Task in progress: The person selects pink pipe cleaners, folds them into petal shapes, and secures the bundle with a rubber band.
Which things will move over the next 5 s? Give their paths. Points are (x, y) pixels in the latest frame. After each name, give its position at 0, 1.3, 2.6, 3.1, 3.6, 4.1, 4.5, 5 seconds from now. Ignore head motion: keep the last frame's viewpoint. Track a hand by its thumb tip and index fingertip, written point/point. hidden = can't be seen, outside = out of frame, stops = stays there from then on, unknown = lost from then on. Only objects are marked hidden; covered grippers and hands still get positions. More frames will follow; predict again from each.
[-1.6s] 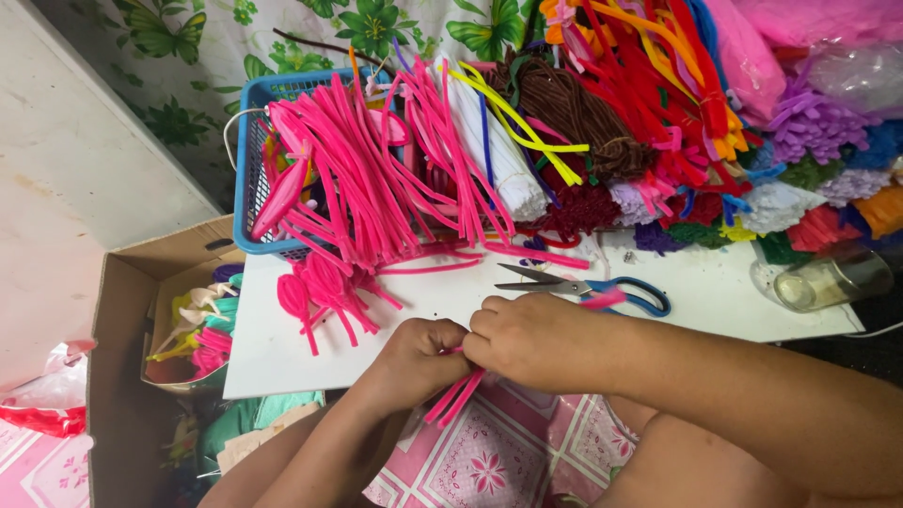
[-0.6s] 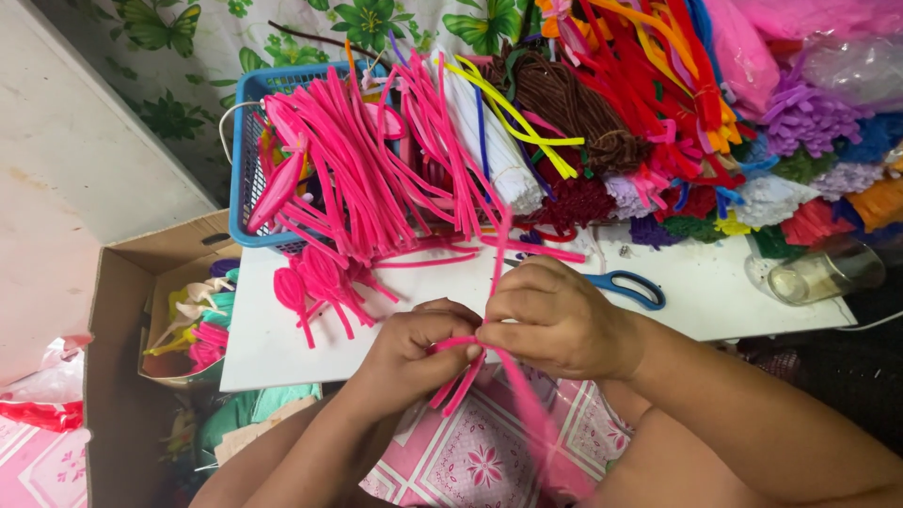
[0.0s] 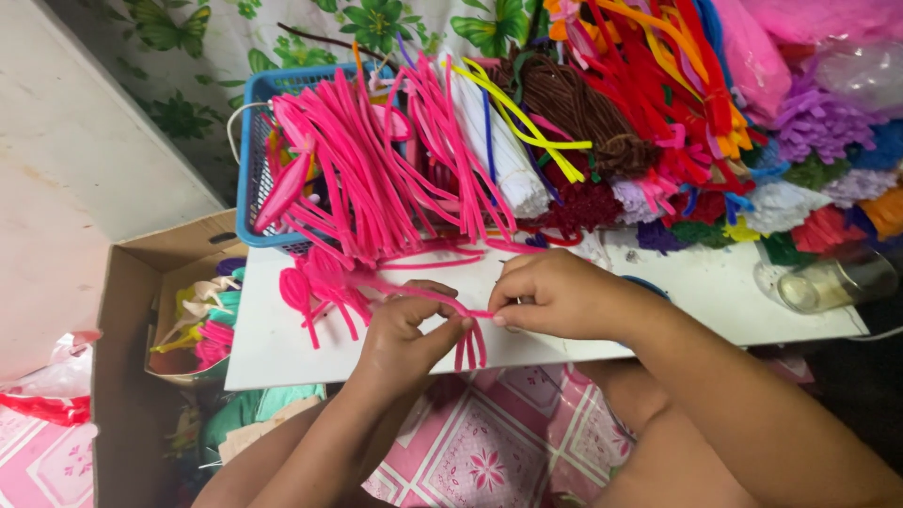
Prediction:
pink pipe cleaner petal: (468, 322) (463, 292) (464, 316) (471, 348) (458, 384) (459, 381) (457, 384) (454, 392)
left hand: (468, 322)/(464, 323) (449, 308)/(448, 304) (453, 324)/(438, 237) (468, 355)/(457, 362) (499, 372)/(506, 378) (499, 373)/(503, 384) (501, 365)/(496, 378) (487, 374)/(491, 382)
right hand: (497, 318)/(503, 315) (480, 284)/(474, 284) (445, 348)/(452, 383) (492, 346)/(506, 348) (485, 351)/(459, 341) (491, 352)/(458, 328) (488, 352)/(479, 340) (484, 360)/(489, 358)

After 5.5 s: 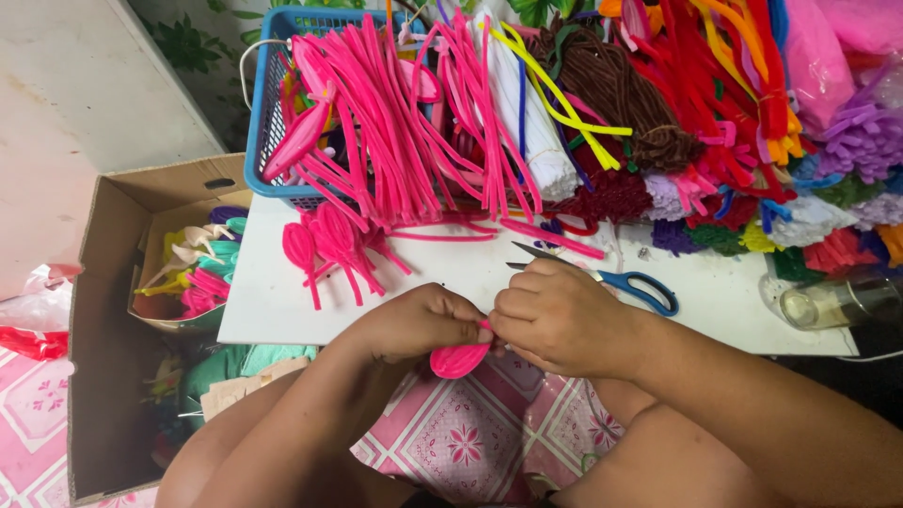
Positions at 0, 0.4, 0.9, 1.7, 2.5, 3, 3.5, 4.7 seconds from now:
pink pipe cleaner petal: (461, 356) (466, 332) (480, 354) (491, 316) (484, 299) (483, 296) (441, 250) (467, 300)
left hand: (493, 332)/(499, 342) (494, 310)/(500, 319) (487, 334)/(472, 349) (490, 326)/(484, 330) (480, 310)/(471, 324) (474, 289)/(471, 293) (462, 266)/(463, 275) (492, 302)/(484, 316)
right hand: (498, 333)/(504, 329) (522, 289)/(525, 282) (462, 318)/(481, 313) (485, 301)/(499, 293) (483, 286)/(481, 278) (491, 298)/(504, 303) (467, 291)/(486, 288) (480, 262)/(469, 252)

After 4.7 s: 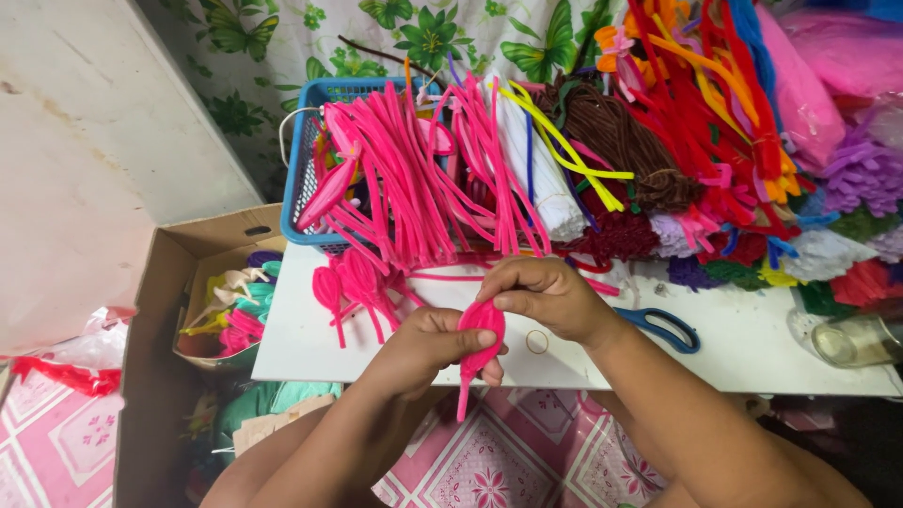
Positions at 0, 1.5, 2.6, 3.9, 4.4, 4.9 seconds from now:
pink pipe cleaner petal: (480, 339) (288, 274) (270, 260) (261, 262) (276, 256) (245, 263)
bunch of pink pipe cleaner petals: (353, 282) (353, 282) (320, 285) (291, 285) (308, 280) (274, 284)
left hand: (504, 340)/(496, 354) (300, 288)/(301, 280) (274, 243)/(300, 247) (299, 262)/(273, 235) (289, 250)/(289, 238) (289, 262)/(257, 237)
right hand: (492, 301)/(481, 292) (390, 317)/(392, 313) (347, 310)/(355, 313) (385, 311)/(397, 286) (350, 303)/(353, 286) (386, 296)/(373, 279)

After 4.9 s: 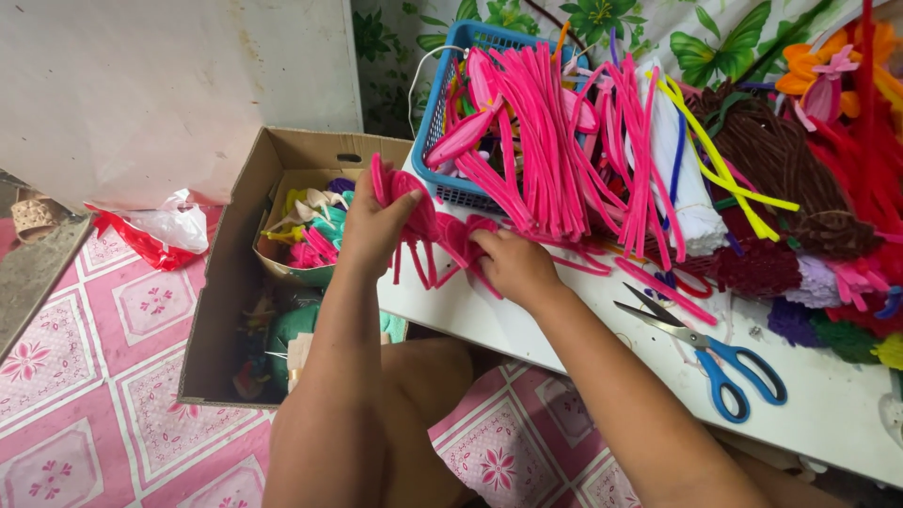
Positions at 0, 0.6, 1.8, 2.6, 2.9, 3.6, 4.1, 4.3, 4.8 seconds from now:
pink pipe cleaner petal: (378, 183) (413, 191) (388, 186) (350, 173) (334, 174) (273, 164) (340, 219) (345, 216) hidden
bunch of pink pipe cleaner petals: (412, 212) (439, 223) (416, 218) (384, 201) (374, 201) (283, 161) (338, 210) (345, 229) (345, 229)
left hand: (422, 194)/(392, 161) (446, 215)/(433, 181) (426, 209)/(406, 177) (395, 191)/(359, 163) (387, 188)/(351, 164) (335, 182)/(270, 151) (323, 200)/(307, 228) (301, 207)/(317, 219) (456, 271)/(463, 253)
right hand: (482, 256)/(472, 236) (455, 240)/(454, 223) (433, 255)/(442, 245) (509, 258)/(517, 254) (510, 266)/(518, 265) (343, 226)/(357, 213) (433, 296)/(427, 282) (460, 321)/(450, 309) (661, 419)/(669, 403)

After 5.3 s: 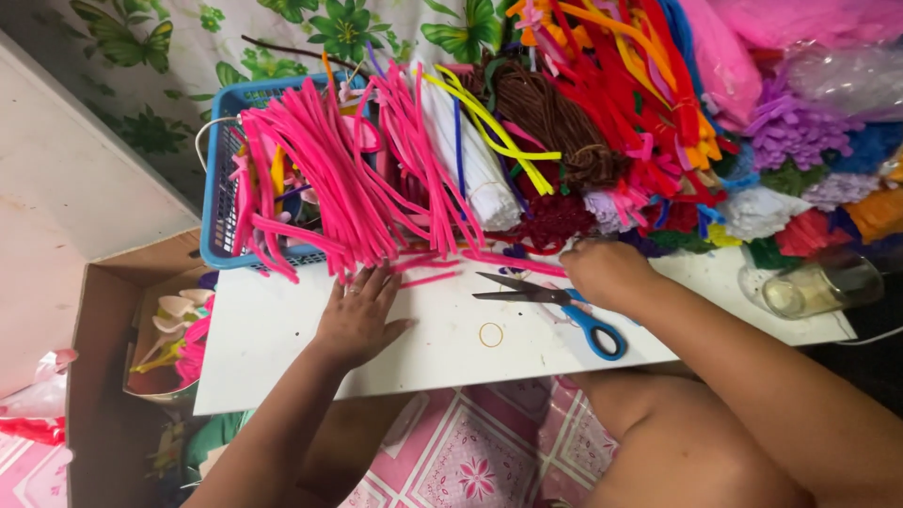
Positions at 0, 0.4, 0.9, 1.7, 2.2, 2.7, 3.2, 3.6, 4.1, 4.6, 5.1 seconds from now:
folded pink pipe cleaner: (515, 262) (519, 264) (526, 254) (534, 251) (532, 253) (516, 301) (458, 372) (518, 314) (528, 277) stops
short pink pipe cleaner: (427, 279) (410, 315) (412, 308) (400, 315) (400, 315) (400, 315) (400, 315) (400, 315) (400, 315) (378, 331) (373, 332)
short pink pipe cleaner: hidden (401, 303) (401, 303) (401, 303) (401, 303) (401, 303) (401, 303) (401, 303) (401, 303) (386, 320) (388, 317)
left hand: (408, 323)/(397, 276) (365, 330)/(366, 308) (371, 317)/(377, 308) (369, 299)/(368, 284) (368, 286)/(370, 279) (388, 340)/(397, 325) (476, 369)/(489, 369) (509, 401)/(507, 391) (413, 373)/(401, 325) (374, 382)/(371, 334) (379, 374)/(375, 332)
right hand: (571, 272)/(576, 274) (543, 279)/(549, 270) (566, 271)/(568, 270) (580, 269)/(584, 271) (579, 268)/(585, 270) (565, 319)/(557, 315) (582, 333)/(581, 317) (514, 310)/(525, 320) (448, 316)/(420, 294) (449, 331)/(416, 312) (448, 330)/(414, 310)

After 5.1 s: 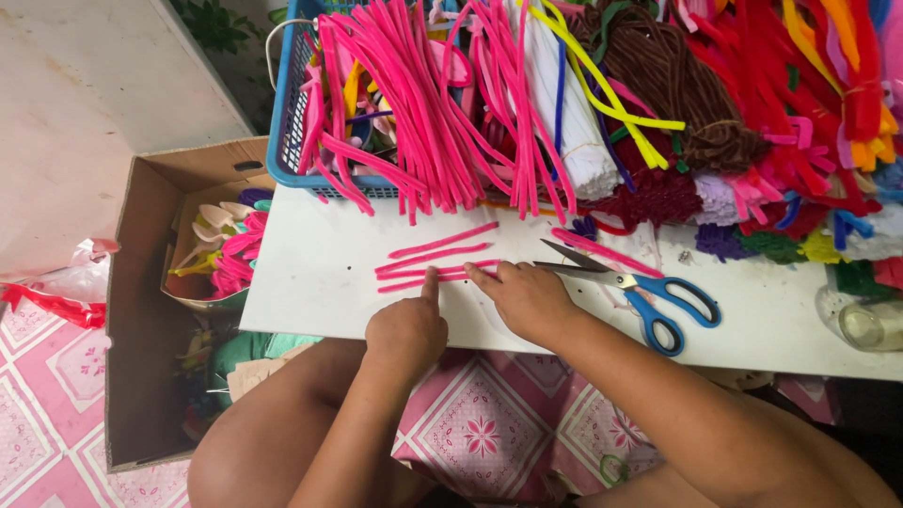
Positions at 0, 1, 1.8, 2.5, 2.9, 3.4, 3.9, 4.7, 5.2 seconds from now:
short pink pipe cleaner: (423, 282) (444, 285) (444, 285) (444, 285) (444, 285) (444, 285) (454, 286) (441, 278) (440, 269)
short bent pink pipe cleaner: hidden hidden hidden hidden (702, 390) (499, 380) (432, 316) (442, 288) (441, 282)
left hand: (428, 326)/(426, 282) (431, 296)/(425, 254) (550, 365)/(554, 309) (531, 363)/(518, 318) (532, 364)/(535, 324) (496, 369)/(518, 371) (400, 300)/(408, 295) (393, 297)/(390, 300) (390, 299)/(386, 300)
right hand: (499, 295)/(468, 267) (524, 311)/(492, 267) (763, 425)/(746, 406) (646, 435)/(642, 429) (717, 423)/(709, 413) (539, 371)/(528, 360) (509, 284)/(500, 282) (496, 281)/(490, 281) (497, 277)/(494, 278)

